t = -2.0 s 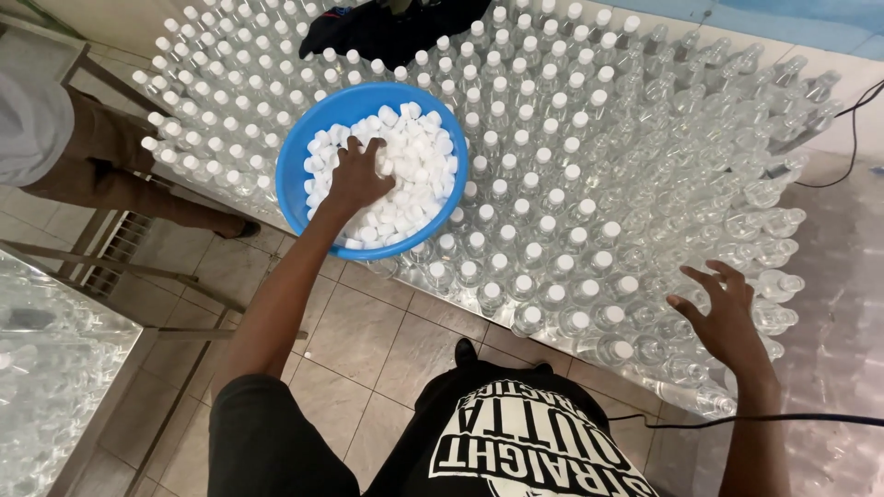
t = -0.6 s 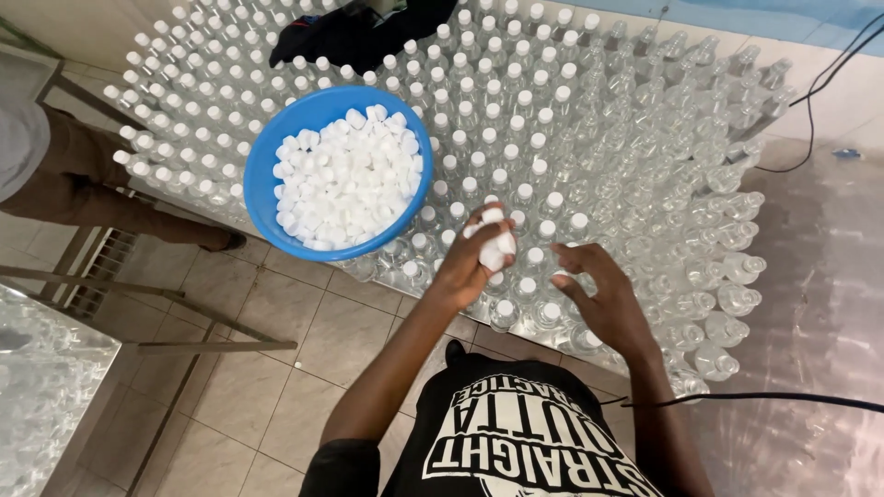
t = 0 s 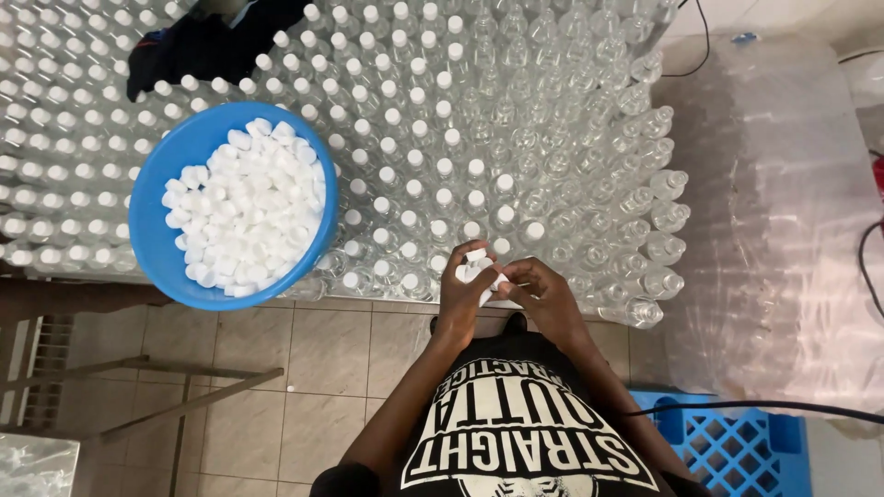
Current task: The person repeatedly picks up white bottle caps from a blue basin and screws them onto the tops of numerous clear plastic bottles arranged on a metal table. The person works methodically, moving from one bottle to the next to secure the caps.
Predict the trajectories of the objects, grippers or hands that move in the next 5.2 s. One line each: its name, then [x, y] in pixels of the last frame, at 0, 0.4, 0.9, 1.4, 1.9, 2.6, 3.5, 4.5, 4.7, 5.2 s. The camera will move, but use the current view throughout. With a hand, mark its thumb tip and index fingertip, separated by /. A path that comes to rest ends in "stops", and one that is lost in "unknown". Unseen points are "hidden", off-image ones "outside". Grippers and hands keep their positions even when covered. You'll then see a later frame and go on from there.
handful of white bottle caps: [477, 272] [476, 288] [478, 287] [475, 285] [478, 285] [502, 309] [485, 292] [465, 297] [468, 295] [474, 301]
white bottle cap: [500, 280] [588, 282] [578, 284] [583, 279] [582, 280] hidden [584, 282] stops
white bottle cap: hidden hidden hidden hidden hidden [518, 281] [591, 241] [566, 247] stops
left hand: [493, 263]/[482, 244] [480, 259]/[483, 250] [484, 259]/[488, 250] [480, 259]/[485, 249] [482, 261]/[488, 248] [518, 288]/[529, 268] [491, 265]/[506, 259] [467, 266]/[479, 266] [469, 266]/[481, 263] [482, 279]/[491, 258]
right hand: [499, 285]/[501, 269] [578, 287]/[590, 271] [561, 291]/[579, 275] [570, 281]/[572, 276] [572, 279]/[573, 274] [523, 290]/[516, 259] [584, 253]/[588, 229] [558, 246]/[557, 244] stops

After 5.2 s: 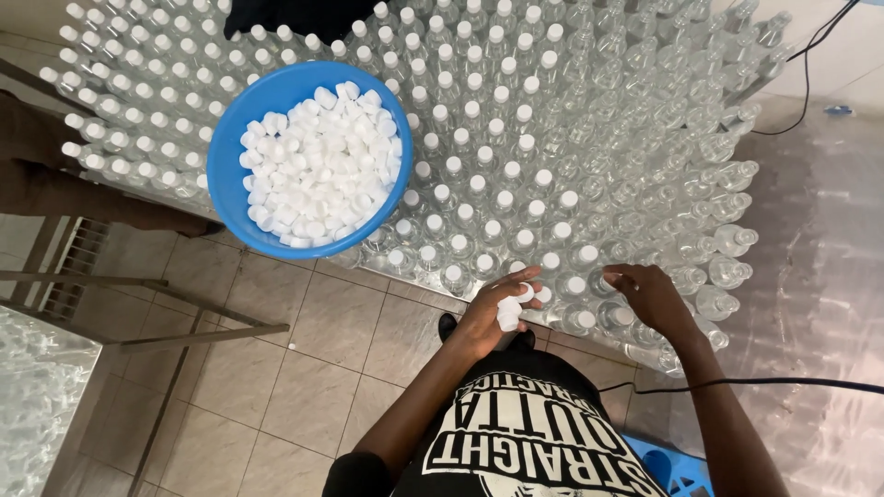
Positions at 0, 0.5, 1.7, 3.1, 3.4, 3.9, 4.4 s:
handful of white bottle caps: [511, 308] [531, 312] [496, 289] [518, 295] [525, 294] [519, 302] [508, 295]
white bottle cap: hidden [547, 284] [628, 250] stops
white bottle cap: hidden hidden hidden hidden hidden [542, 276] [598, 223]
left hand: [526, 289]/[536, 271] [549, 277]/[562, 279] [499, 259]/[497, 269] [522, 262]/[524, 271] [527, 260]/[533, 271] [537, 272]/[542, 272] [508, 255]/[515, 275]
right hand: [606, 277]/[599, 273] [542, 295]/[543, 266] [618, 257]/[624, 240] [615, 249]/[619, 239] [537, 290]/[541, 256] [533, 296]/[530, 259] [591, 230]/[595, 210]

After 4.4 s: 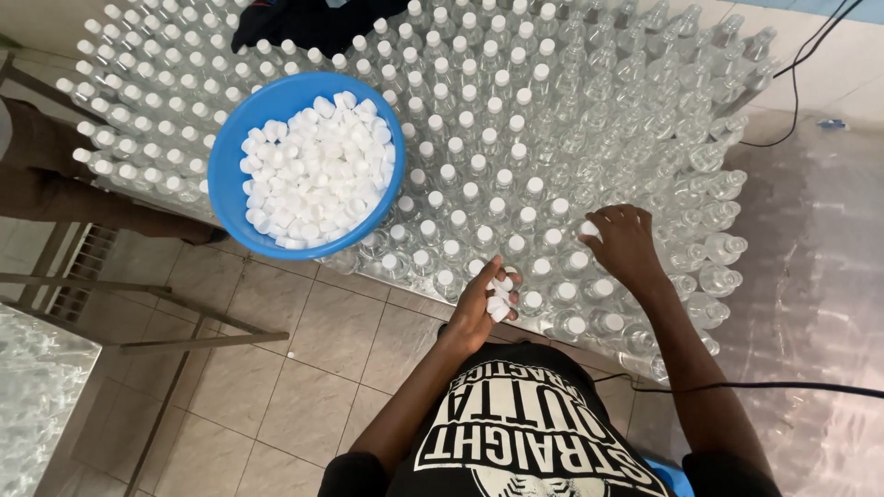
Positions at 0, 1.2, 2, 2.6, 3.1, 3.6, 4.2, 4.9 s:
white bottle cap: hidden hidden hidden [529, 276] [588, 187] stops
left hand: [499, 258]/[506, 278] [495, 260]/[499, 280] [513, 264]/[515, 282] [535, 273]/[536, 280] [495, 270]/[506, 258] [488, 265]/[498, 260] [489, 262]/[499, 259] [492, 258]/[493, 268]
right hand: [583, 237]/[588, 217] [580, 225]/[579, 224] [559, 248]/[561, 223] [528, 289]/[522, 263] [581, 196]/[584, 178] [586, 194]/[581, 179] [582, 188]/[577, 185] [577, 187]/[576, 183]

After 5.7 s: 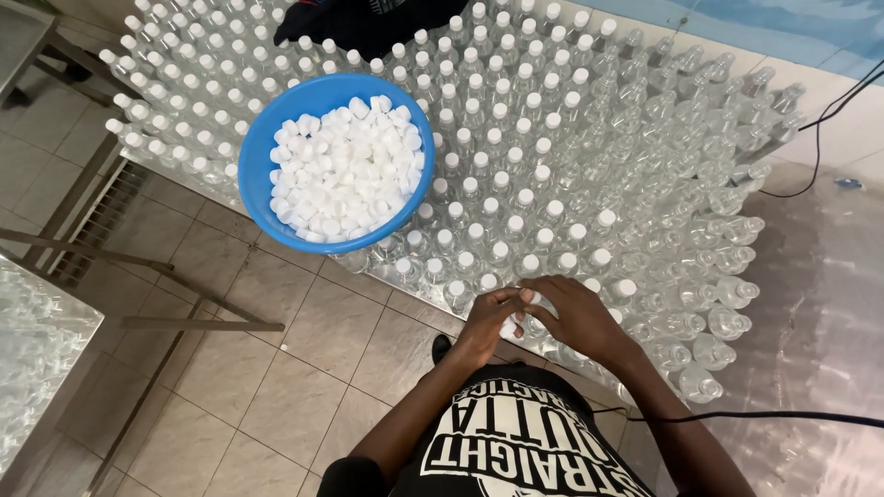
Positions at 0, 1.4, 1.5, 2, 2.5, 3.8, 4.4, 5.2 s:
handful of white bottle caps: [508, 326] [480, 313] [481, 312] [483, 311] [491, 310] [513, 339] [442, 286] [470, 279]
white bottle cap: [532, 295] [583, 191] [584, 191] [580, 192] [582, 191] hidden hidden [585, 196]
white bottle cap: hidden hidden hidden hidden hidden [584, 205] [575, 167] [575, 172]
left hand: [530, 292]/[533, 298] [484, 306]/[487, 279] [486, 306]/[490, 278] [488, 306]/[492, 280] [499, 304]/[503, 280] [517, 298]/[525, 307] [447, 272]/[454, 262] [474, 252]/[485, 251]
right hand: [523, 310]/[520, 284] [579, 190]/[581, 189] [578, 190]/[581, 188] [581, 196]/[573, 191] [576, 194]/[573, 188] [577, 216]/[579, 194] [566, 169]/[574, 162] [575, 167]/[574, 169]

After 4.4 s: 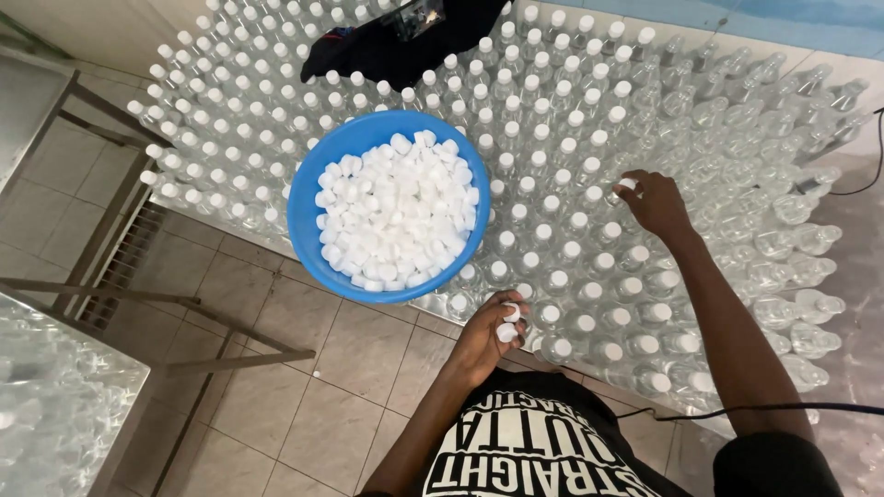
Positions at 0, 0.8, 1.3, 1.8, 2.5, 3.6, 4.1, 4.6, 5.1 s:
handful of white bottle caps: [508, 324] [539, 316] [565, 309] hidden hidden hidden hidden hidden hidden
white bottle cap: hidden [544, 294] [577, 277] [666, 237] [673, 205] [671, 208] [680, 206] stops
white bottle cap: hidden hidden hidden [583, 316] [572, 303] [579, 294] [595, 281] [650, 251] [691, 195]
left hand: [513, 310]/[517, 298] [540, 288]/[550, 285] [565, 268]/[581, 271] [580, 303]/[582, 289] [568, 298]/[566, 282] [573, 283]/[570, 278] [575, 274]/[569, 272] [577, 285]/[572, 274] [523, 280]/[525, 270]
right hand: [617, 186]/[623, 178] [627, 184]/[624, 184] [590, 283]/[590, 252] [654, 248]/[663, 222] [667, 199]/[668, 200] [670, 207]/[663, 199] [588, 301]/[582, 270] [632, 266]/[631, 242] [673, 204]/[682, 187]

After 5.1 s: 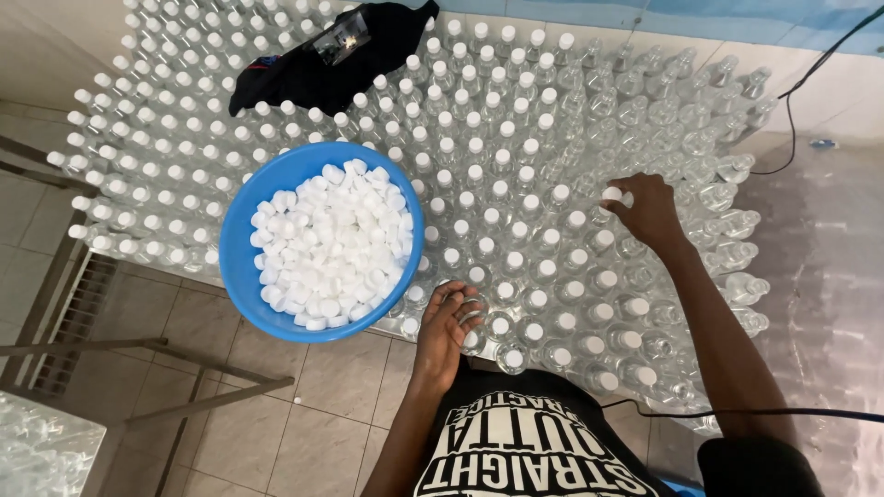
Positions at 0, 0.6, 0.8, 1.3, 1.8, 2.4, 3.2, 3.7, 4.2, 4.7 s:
white bottle cap: [612, 195] [589, 171] [588, 172] [586, 175] [576, 178] stops
handful of white bottle caps: hidden hidden hidden hidden hidden hidden [347, 201] [302, 213] [295, 242] [349, 271]
left hand: [458, 297]/[460, 285] [446, 300]/[450, 292] [449, 296]/[453, 289] [448, 289]/[452, 282] [352, 232]/[326, 189] [381, 211]/[367, 170] [364, 195]/[355, 200] [289, 182]/[299, 182] [273, 207]/[292, 218] [332, 227]/[349, 240]
right hand: [602, 202]/[609, 184] [582, 170]/[587, 170] [585, 170]/[585, 171] [586, 175]/[584, 171] [576, 182]/[588, 163] [627, 261]/[638, 236] [601, 282]/[610, 255] [590, 284]/[597, 259] [508, 267]/[513, 238] [340, 242]/[329, 206]

